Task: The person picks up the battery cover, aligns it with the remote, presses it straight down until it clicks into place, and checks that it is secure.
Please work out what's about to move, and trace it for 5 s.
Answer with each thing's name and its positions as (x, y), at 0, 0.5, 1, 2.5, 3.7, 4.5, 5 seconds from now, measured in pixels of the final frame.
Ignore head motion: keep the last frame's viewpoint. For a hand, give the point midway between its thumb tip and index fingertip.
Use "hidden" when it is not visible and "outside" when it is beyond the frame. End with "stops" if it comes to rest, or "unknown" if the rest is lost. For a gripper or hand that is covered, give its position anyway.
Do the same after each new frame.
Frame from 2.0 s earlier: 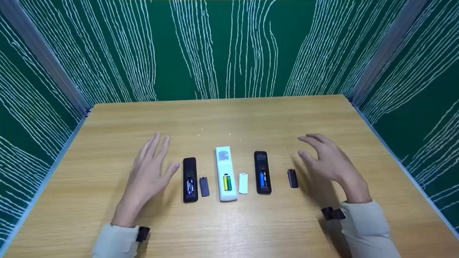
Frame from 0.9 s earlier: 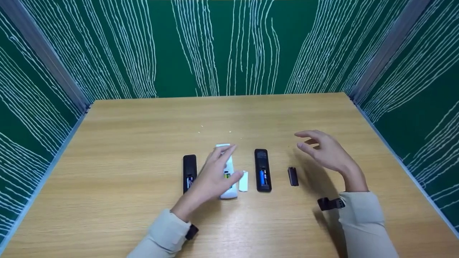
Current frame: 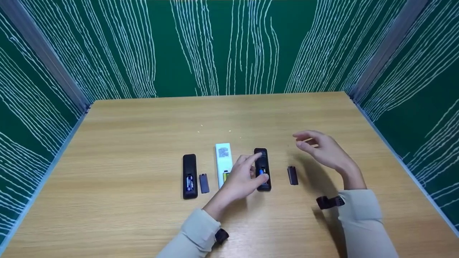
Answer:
left hand: (274, 162) (274, 166) (274, 170) (270, 172) stops
right hand: (304, 138) (303, 141) (301, 145) (299, 162) stops

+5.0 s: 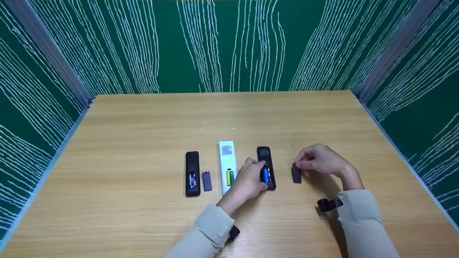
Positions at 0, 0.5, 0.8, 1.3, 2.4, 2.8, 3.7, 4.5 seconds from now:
black battery cover: (296, 173) (294, 170) (292, 166) (284, 162) (271, 167) (270, 169) stops
right hand: (304, 163) (303, 159) (302, 155) (295, 151) (281, 156) (280, 158) (279, 161) (279, 162)

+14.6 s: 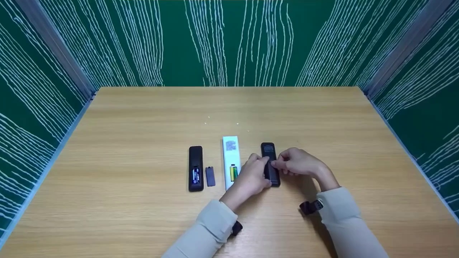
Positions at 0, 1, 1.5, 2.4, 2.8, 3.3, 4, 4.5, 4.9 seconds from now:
right hand: (286, 166) (288, 173) (288, 174) (287, 165) (286, 166) (287, 168) (288, 173) stops

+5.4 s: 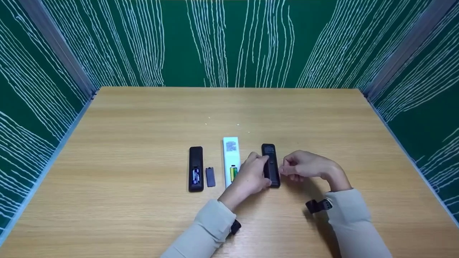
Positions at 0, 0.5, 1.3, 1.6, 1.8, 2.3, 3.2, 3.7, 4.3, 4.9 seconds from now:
left hand: (277, 166) (279, 163) (270, 150) (263, 150) (255, 151) (245, 155) (241, 163) (241, 166) (240, 171) (239, 172)
right hand: (293, 173) (292, 165) (287, 151) (284, 148) (280, 147) (271, 149) (260, 150) (259, 151) stops

